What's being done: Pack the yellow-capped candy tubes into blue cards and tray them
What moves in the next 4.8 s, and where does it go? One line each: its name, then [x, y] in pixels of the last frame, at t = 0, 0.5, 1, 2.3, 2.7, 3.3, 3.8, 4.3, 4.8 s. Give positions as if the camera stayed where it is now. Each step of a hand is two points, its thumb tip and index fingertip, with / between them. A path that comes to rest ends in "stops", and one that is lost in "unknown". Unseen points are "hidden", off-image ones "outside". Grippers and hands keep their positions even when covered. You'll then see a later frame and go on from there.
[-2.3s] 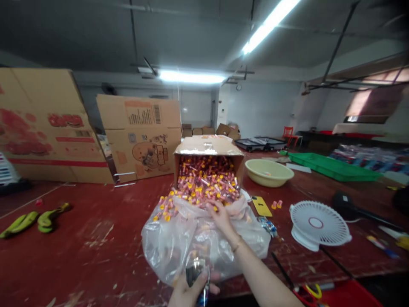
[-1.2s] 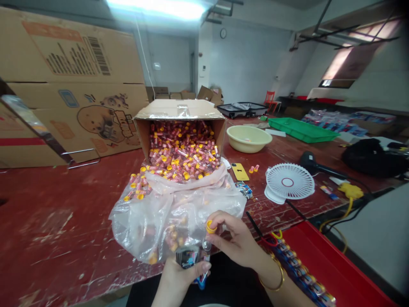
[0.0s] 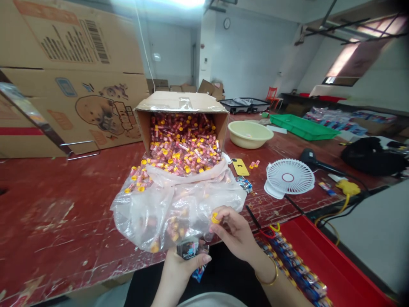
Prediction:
stack of blue cards: [193, 255] [193, 256] [193, 250] hidden hidden hidden [189, 243] [192, 241] [194, 239]
yellow-capped candy tube: [213, 225] [204, 240] [209, 245] [335, 295] hidden hidden hidden hidden hidden
yellow-capped candy tube: hidden hidden hidden hidden hidden hidden [208, 208] [205, 214] [205, 237]
left hand: [210, 254]/[204, 245] [206, 244]/[207, 242] [207, 244]/[205, 234] unknown
right hand: [214, 228]/[216, 225] [206, 233]/[208, 233] [203, 266]/[207, 235] [326, 302]/[343, 298] [306, 262]/[317, 255] [200, 158]/[202, 155] [207, 214]/[213, 205] [204, 222]/[207, 211] [197, 269]/[202, 229]

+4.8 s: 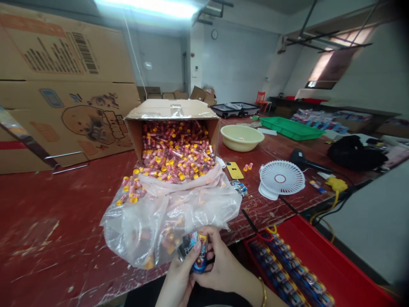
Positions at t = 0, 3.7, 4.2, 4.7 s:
stack of blue cards: [190, 251] hidden hidden [179, 262]

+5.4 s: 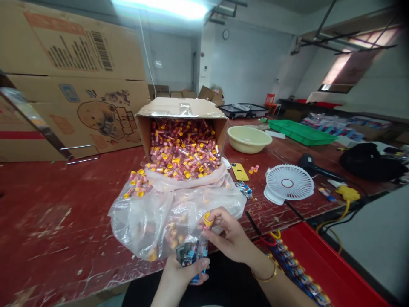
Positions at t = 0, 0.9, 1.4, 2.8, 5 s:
yellow-capped candy tube: [206, 227] [207, 252] [212, 253] outside hidden
left hand: [209, 256]/[204, 259] [209, 244]/[213, 247] [211, 250]/[212, 248] unknown
right hand: [206, 232]/[209, 225] [205, 304]/[204, 243] [206, 281]/[210, 242] outside [235, 236]/[234, 214]

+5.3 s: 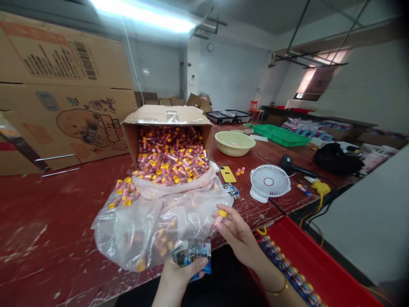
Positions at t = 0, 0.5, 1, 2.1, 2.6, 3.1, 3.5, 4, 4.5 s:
stack of blue cards: [194, 258] [197, 258] [195, 256] [197, 252] [202, 255] [207, 258] [191, 259] [172, 267] [181, 267]
yellow-capped candy tube: [219, 220] [212, 216] [207, 225] [211, 246] outside outside hidden hidden hidden
yellow-capped candy tube: hidden hidden hidden hidden hidden hidden hidden [199, 188] [198, 223]
left hand: [207, 255]/[202, 257] [208, 249]/[208, 254] [213, 254]/[205, 251] [210, 249]/[209, 244] unknown
right hand: [220, 226]/[220, 208] [213, 224]/[213, 212] [207, 233]/[208, 220] [204, 272]/[210, 239] outside outside [204, 188]/[203, 185] [197, 186]/[200, 178] [199, 229]/[202, 220]

